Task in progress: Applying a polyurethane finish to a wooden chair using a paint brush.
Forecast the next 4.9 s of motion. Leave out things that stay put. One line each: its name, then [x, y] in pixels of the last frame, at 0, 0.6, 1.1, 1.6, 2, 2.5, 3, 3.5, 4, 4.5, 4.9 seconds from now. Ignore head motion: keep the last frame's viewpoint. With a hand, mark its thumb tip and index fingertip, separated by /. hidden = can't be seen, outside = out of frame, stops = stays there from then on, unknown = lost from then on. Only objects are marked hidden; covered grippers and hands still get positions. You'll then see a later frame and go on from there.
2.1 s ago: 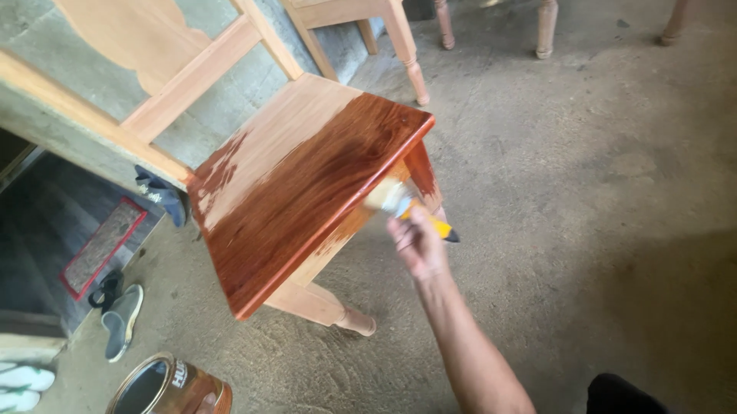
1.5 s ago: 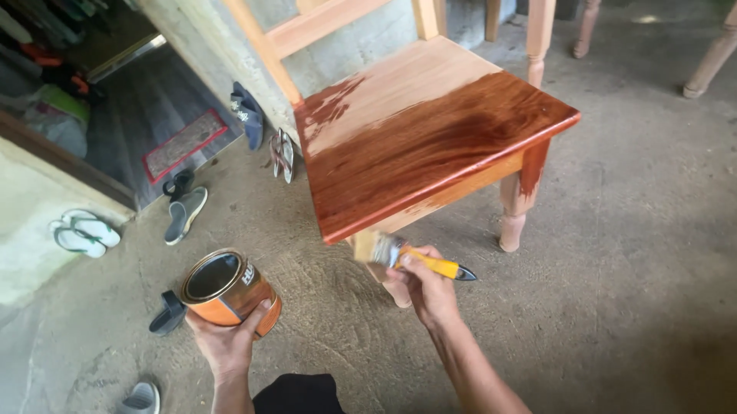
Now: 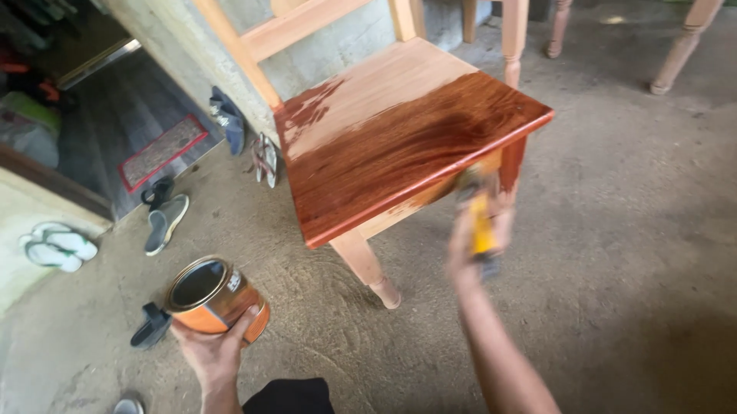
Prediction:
yellow-handled paint brush: [480, 219] [382, 301] [385, 289] [387, 294] [389, 294] [381, 298] [389, 314] [472, 250] [476, 225] [376, 274] [400, 266]
left hand: [252, 310]/[183, 305] [260, 310]/[197, 302] [263, 311]/[201, 304] [263, 313]/[200, 304] [262, 314]/[199, 302] [259, 315]/[196, 302] [258, 311]/[195, 297] stops
right hand: [472, 207]/[481, 209] [384, 290]/[379, 294] [389, 296]/[380, 287] [391, 302]/[384, 295] [406, 292]/[377, 290] [377, 298]/[369, 287] [384, 306]/[377, 297] [452, 240]/[461, 242] [447, 225]/[452, 223] [367, 269]/[372, 269] [403, 259]/[412, 256]

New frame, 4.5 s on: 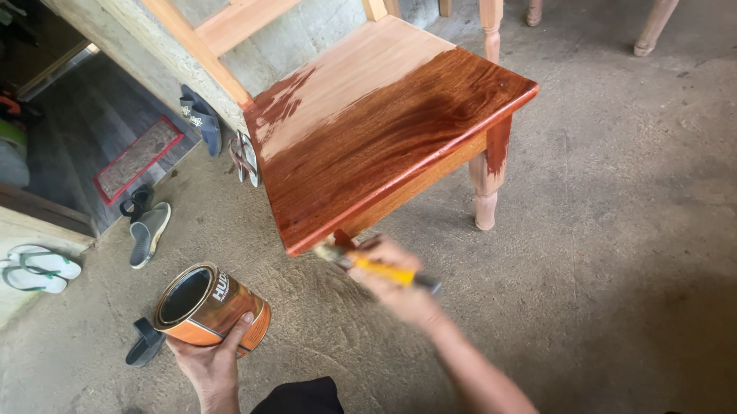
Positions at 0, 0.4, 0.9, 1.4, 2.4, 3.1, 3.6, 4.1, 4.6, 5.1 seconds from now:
yellow-handled paint brush: [371, 266] [395, 255] [422, 258] [382, 283] [391, 248] [391, 246] [410, 256] [392, 269] [400, 250] [382, 233]
orange polyurethane can: [213, 307] [215, 303] [212, 308] [209, 307] [172, 335] [174, 333] [168, 340] stops
left hand: [248, 315]/[183, 308] [249, 313]/[185, 304] [249, 314]/[187, 303] [247, 315]/[185, 304] [207, 345]/[150, 317] [213, 343]/[146, 321] [207, 356]/[137, 331] [211, 349]/[144, 322] [212, 348]/[145, 326] [208, 352]/[139, 330]
right hand: [361, 262]/[366, 260] [398, 247]/[407, 243] [399, 252]/[406, 250] [369, 293]/[365, 289] [384, 240]/[377, 246] [388, 238]/[382, 239] [397, 256]/[404, 252] [390, 259]/[384, 264] [393, 245]/[395, 246] [379, 229]/[373, 232]

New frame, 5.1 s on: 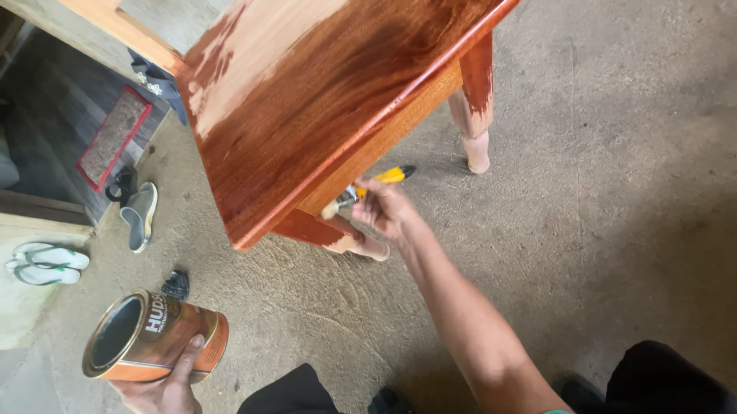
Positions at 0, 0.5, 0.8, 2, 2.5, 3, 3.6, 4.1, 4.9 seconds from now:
yellow-handled paint brush: [366, 190] [377, 197] [374, 192] [418, 250] [398, 265] [387, 255] [401, 269] [403, 264] [398, 243]
orange polyurethane can: [155, 338] [159, 337] [157, 341] [167, 324] [162, 330] [195, 355] [186, 358] [166, 355] [165, 345]
left hand: [200, 344]/[121, 336] [201, 341]/[137, 321] [201, 343]/[130, 323] [216, 327]/[140, 324] [214, 331]/[145, 338] [222, 336]/[152, 358] [211, 345]/[150, 354] [210, 339]/[144, 351] [213, 335]/[146, 343]
right hand: [362, 186]/[358, 189] [365, 185]/[367, 187] [362, 197]/[362, 190] [402, 247]/[410, 244] [404, 262]/[385, 260] [377, 252]/[377, 251] [403, 268]/[385, 264] [408, 260]/[396, 257] [382, 240]/[384, 235]

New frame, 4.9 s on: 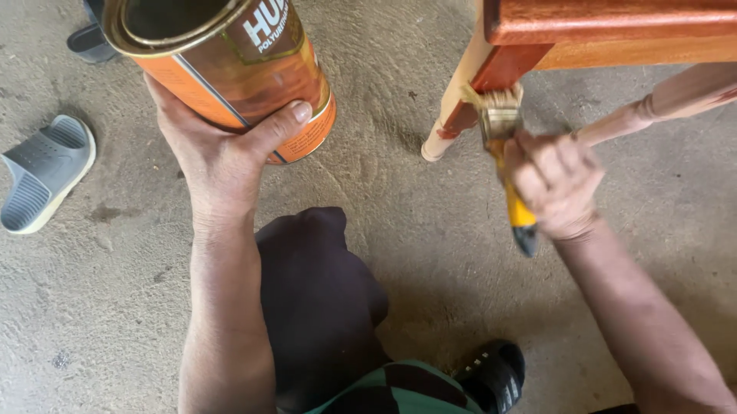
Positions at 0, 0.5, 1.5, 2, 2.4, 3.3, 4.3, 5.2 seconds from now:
yellow-handled paint brush: [510, 167] [481, 173] [468, 197] [449, 198] [505, 193] [489, 208] [430, 196] [427, 217]
orange polyurethane can: [228, 69] [230, 59] [243, 58] [234, 53] [239, 57] [257, 62] [228, 62] [247, 79]
left hand: [303, 109]/[194, 42] [307, 110]/[198, 35] [308, 111]/[202, 32] [305, 114]/[205, 37] [302, 118]/[219, 37] [305, 127]/[238, 50] [292, 132]/[225, 63] [298, 144]/[235, 64]
right hand: [492, 152]/[506, 148] [491, 165]/[481, 157] [467, 190]/[460, 178] [456, 192]/[448, 184] [485, 179]/[490, 187] [484, 190]/[481, 189] [429, 197]/[428, 186] [438, 217]/[426, 207]

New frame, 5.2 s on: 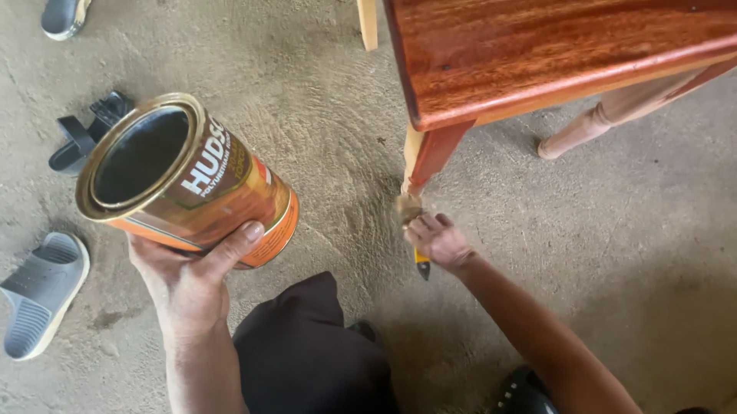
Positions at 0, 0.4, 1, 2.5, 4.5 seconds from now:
yellow-handled paint brush: [416, 236] [446, 217] [483, 226] [454, 239] [475, 204]
orange polyurethane can: [190, 184] [169, 190] [295, 226] [396, 251] [324, 269]
left hand: [253, 228]/[177, 172] [244, 236]/[173, 179] [322, 256]/[294, 210] [390, 279]/[372, 222] [289, 289]/[245, 275]
right hand: [426, 233]/[411, 226] [448, 211]/[452, 211] [470, 220]/[474, 222] [431, 245]/[436, 248] [477, 202]/[473, 201]

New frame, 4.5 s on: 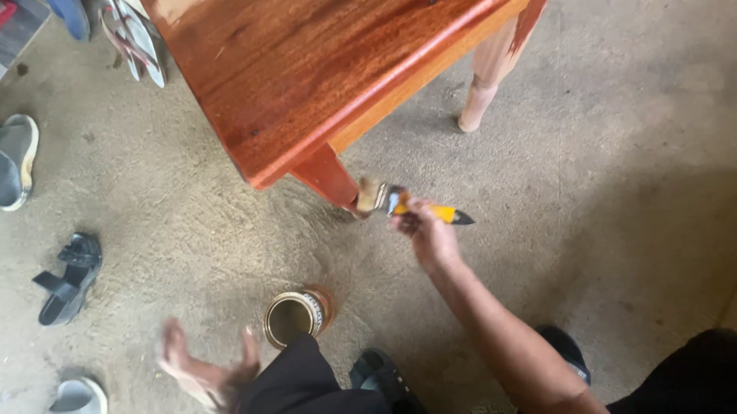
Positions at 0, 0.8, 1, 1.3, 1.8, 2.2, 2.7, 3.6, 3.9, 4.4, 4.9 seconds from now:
yellow-handled paint brush: [412, 207] [411, 228] [405, 222] [441, 228] [491, 226] [476, 231] [464, 234] [486, 217] [461, 248] [444, 238] [451, 233]
partly varnished wooden chair: [322, 55] [322, 55] [322, 55] [419, 17] outside [418, 20] stops
left hand: [252, 362]/[190, 371] [334, 173]/[272, 136] [332, 164]/[229, 124] [430, 124]/[378, 30] [536, 62]/outside [548, 104]/outside [227, 241]/[155, 221] [233, 244]/[146, 222] [241, 235]/[140, 215] [237, 250]/[141, 220] [245, 261]/[153, 221]
right hand: [412, 204]/[410, 204] [408, 223]/[411, 222] [402, 221]/[404, 221] [437, 223]/[441, 223] [489, 221]/[487, 221] [477, 222]/[476, 223] [465, 228]/[464, 230] [489, 213]/[486, 213] [471, 233]/[478, 232] [457, 250]/[450, 232] [455, 244]/[445, 225]

